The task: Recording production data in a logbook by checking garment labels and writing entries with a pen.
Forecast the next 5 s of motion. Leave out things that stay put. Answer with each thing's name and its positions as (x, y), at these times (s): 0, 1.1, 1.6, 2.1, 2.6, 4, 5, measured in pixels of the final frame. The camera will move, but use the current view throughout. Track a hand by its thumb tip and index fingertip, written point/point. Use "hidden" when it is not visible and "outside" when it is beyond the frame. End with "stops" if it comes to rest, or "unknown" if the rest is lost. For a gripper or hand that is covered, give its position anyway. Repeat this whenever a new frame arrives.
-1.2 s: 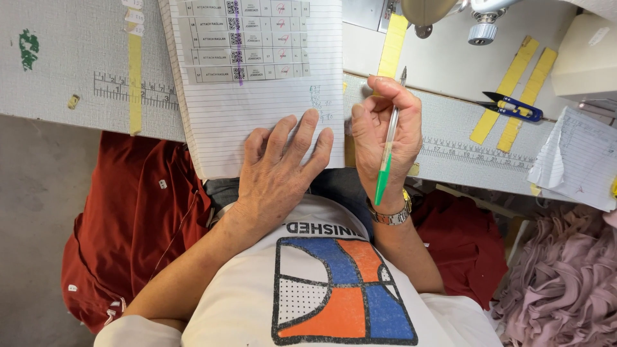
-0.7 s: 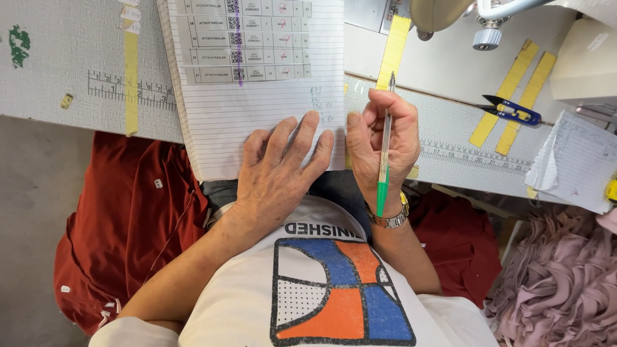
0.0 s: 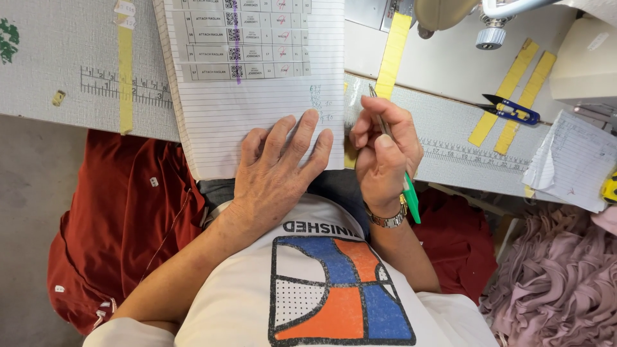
clear ballpoint pen with green cap: (395, 156) (387, 152) (384, 155) (384, 159) (383, 159) (372, 167) (376, 132)
right hand: (380, 137)/(366, 102) (357, 130)/(351, 114) (341, 119)/(352, 121) (343, 121)/(351, 130) (342, 121)/(349, 127) (333, 118)/(345, 133) (339, 80)/(348, 99)

